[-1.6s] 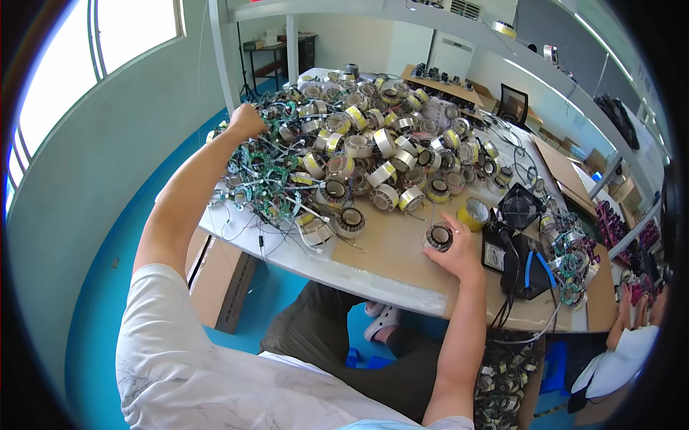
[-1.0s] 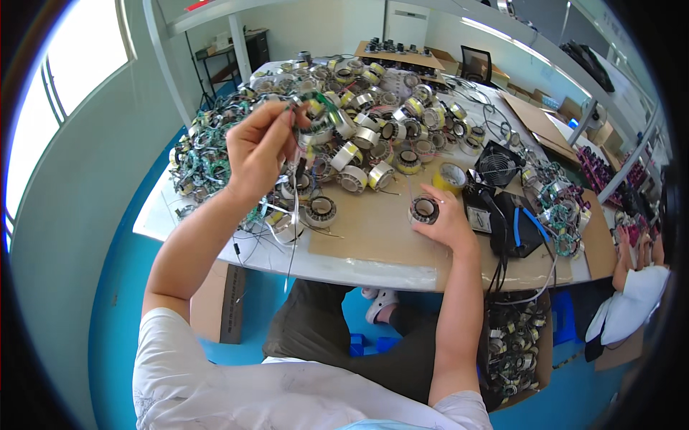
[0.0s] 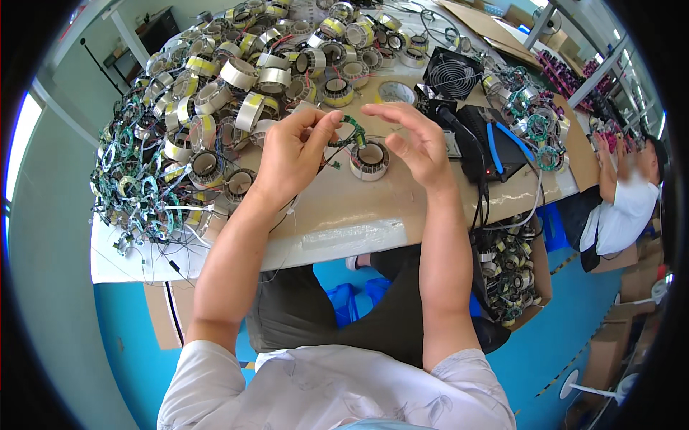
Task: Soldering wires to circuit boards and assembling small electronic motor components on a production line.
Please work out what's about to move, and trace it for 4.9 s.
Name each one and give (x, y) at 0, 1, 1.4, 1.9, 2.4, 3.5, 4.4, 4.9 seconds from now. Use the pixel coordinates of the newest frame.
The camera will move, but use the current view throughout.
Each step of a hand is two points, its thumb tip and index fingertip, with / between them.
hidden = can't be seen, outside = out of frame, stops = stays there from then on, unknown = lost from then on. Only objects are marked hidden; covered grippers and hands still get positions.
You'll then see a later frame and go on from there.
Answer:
motor stator ring with yellow tape: (369, 160) (369, 160) (369, 160) (361, 165) (355, 169) (355, 170) (355, 169) (362, 161)
green ring circuit board with wires: (347, 131) (341, 136) (331, 115) (339, 127) (343, 123) (349, 124) (350, 124) (333, 116)
left hand: (338, 118)/(336, 128) (328, 136)/(329, 117) (321, 119)/(322, 103) (330, 129)/(334, 112) (332, 130)/(335, 114) (335, 136)/(343, 118) (338, 133)/(344, 117) (322, 124)/(323, 111)
right hand: (381, 144)/(374, 108) (364, 147)/(366, 124) (371, 144)/(372, 132) (351, 133)/(349, 126) (345, 134)/(346, 128) (348, 137)/(352, 133) (350, 138)/(355, 134) (354, 166)/(360, 154)

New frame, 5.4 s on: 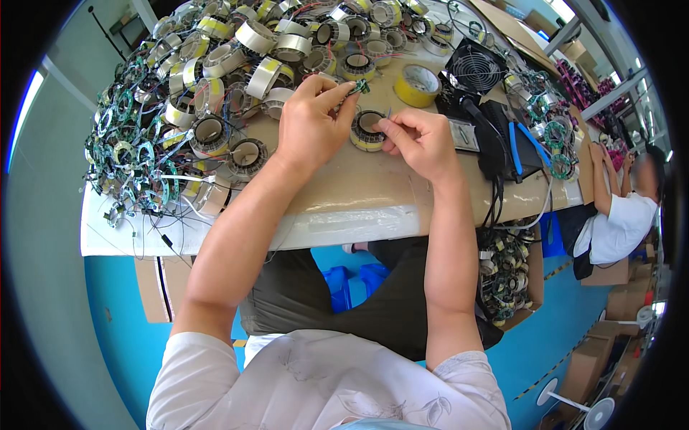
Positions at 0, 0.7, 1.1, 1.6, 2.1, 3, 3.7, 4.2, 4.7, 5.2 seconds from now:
motor stator ring with yellow tape: (369, 130) (372, 139) (371, 145) (371, 147) (370, 146) (367, 147) (372, 145) (374, 142) (383, 142) (381, 143)
green ring circuit board with wires: (357, 88) (370, 94) (379, 96) (381, 98) (381, 98) (379, 95) (382, 93) (384, 92) (388, 101) (385, 105)
left hand: (353, 95)/(353, 83) (356, 96)/(360, 84) (363, 103)/(364, 88) (364, 105)/(364, 91) (366, 98)/(365, 96) (366, 99)/(367, 92) (368, 101)/(369, 93) (369, 103)/(371, 95) (377, 118)/(385, 105) (376, 126)/(388, 112)
right hand: (381, 128)/(382, 131) (377, 113)/(374, 106) (378, 110)/(377, 104) (374, 112)/(373, 106) (382, 102)/(390, 95) (381, 104)/(385, 101) (384, 103)/(387, 101) (387, 102)/(388, 101) (403, 117)/(405, 114) (402, 103)/(397, 98)

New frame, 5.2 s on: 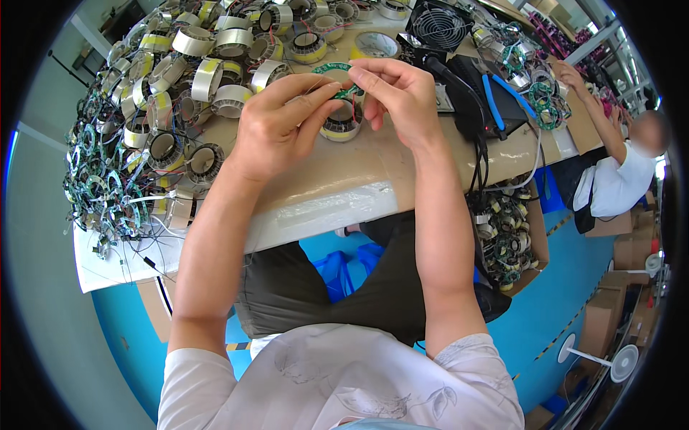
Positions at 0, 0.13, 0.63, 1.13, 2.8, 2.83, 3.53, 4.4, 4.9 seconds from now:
black soldering iron: (439, 69) (439, 69) (439, 69) (439, 69) (447, 113) (437, 116) (411, 143) stops
left hand: (329, 103)/(338, 85) (329, 104)/(337, 86) (293, 77)/(283, 67) (310, 94)/(303, 93) (311, 100)/(298, 97) stops
right hand: (354, 73)/(351, 69) (352, 75)/(350, 67) (352, 76)/(351, 62) (352, 78)/(351, 65) (461, 126)/(469, 109) (443, 129)/(455, 110) (435, 148)/(425, 131) stops

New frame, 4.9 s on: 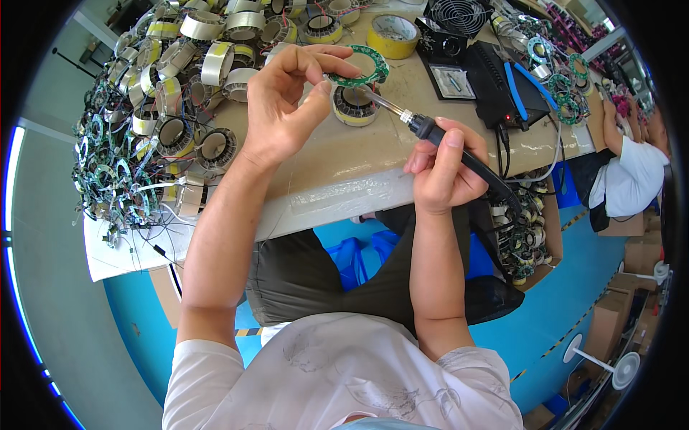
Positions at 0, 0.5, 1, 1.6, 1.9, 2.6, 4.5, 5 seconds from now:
black soldering iron: (428, 129) (428, 130) (444, 117) (447, 83) (375, 59) (452, 97) hidden (444, 116)
left hand: (327, 85)/(320, 81) (328, 84)/(319, 81) (329, 81)/(321, 78) (334, 85)/(326, 82) (333, 84)/(327, 81) (336, 83)/(332, 83) (332, 80)/(334, 79) (333, 79)/(331, 77)
right hand: (454, 133)/(441, 120) (454, 134)/(442, 120) (470, 121)/(456, 110) (417, 62)/(417, 41) (365, 83)/(359, 61) (452, 118)/(463, 89) unknown

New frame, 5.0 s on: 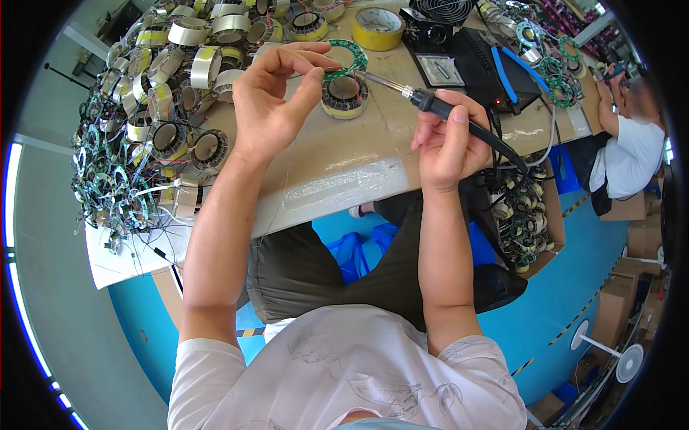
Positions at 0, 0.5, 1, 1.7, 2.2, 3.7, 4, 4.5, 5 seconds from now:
motor stator ring with yellow tape: (344, 97) (344, 97) (344, 97) (352, 85) (525, 30) hidden hidden hidden hidden
green ring circuit board with wires: (343, 59) (345, 59) (332, 69) (347, 55) outside hidden hidden hidden hidden
black soldering iron: (431, 102) (438, 101) (458, 75) (453, 44) stops
motor stator ring with yellow tape: hidden hidden hidden hidden hidden (330, 53) (335, 62) (327, 67) (333, 66)
green ring circuit board with wires: hidden hidden hidden hidden hidden hidden hidden (97, 122) (48, 96)
left hand: (318, 74)/(316, 71) (319, 73)/(317, 72) (322, 82)/(318, 82) (323, 68)/(317, 68) (300, 58)/(296, 62) (329, 94)/(342, 73) (196, 46)/(194, 28) (104, 130)/(98, 135) (54, 100)/(49, 92)
right hand: (457, 107)/(444, 91) (468, 110)/(449, 91) (466, 76)/(468, 68) (337, 93)/(355, 81) outside (342, 74)/(346, 61) (329, 77)/(345, 61) (323, 81)/(340, 65) (331, 80)/(350, 65)

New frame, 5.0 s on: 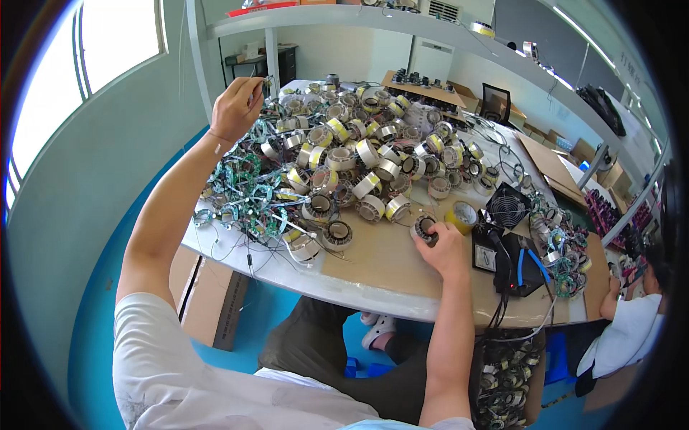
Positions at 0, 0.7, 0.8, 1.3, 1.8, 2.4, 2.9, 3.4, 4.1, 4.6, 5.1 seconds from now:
motor stator ring with yellow tape: (426, 228) (435, 231) (435, 234) hidden hidden (429, 225) (438, 243) (428, 250) (424, 255) (422, 254) (417, 252)
green ring circuit board with wires: (264, 84) (415, 225) (416, 228) (416, 246) (417, 226) (407, 210) (414, 203) (408, 205) (417, 210) (412, 211) (418, 210)
left hand: (265, 92)/(266, 82) (396, 226)/(405, 220) (403, 231)/(413, 227) (393, 231)/(409, 238) (414, 222)/(410, 220) (402, 208)/(397, 204) (409, 206)/(408, 197) (406, 211)/(404, 202) (406, 211)/(409, 204) (400, 212)/(402, 205) (403, 212)/(410, 204)
right hand: (421, 236)/(435, 232) (437, 229)/(442, 224) (439, 226)/(437, 223) (422, 245)/(423, 241) (421, 230)/(426, 225) (418, 234)/(439, 214) (428, 255)/(438, 225) (422, 264)/(419, 236) (412, 235)/(415, 228) (413, 226)/(415, 221) (414, 225)/(416, 220)

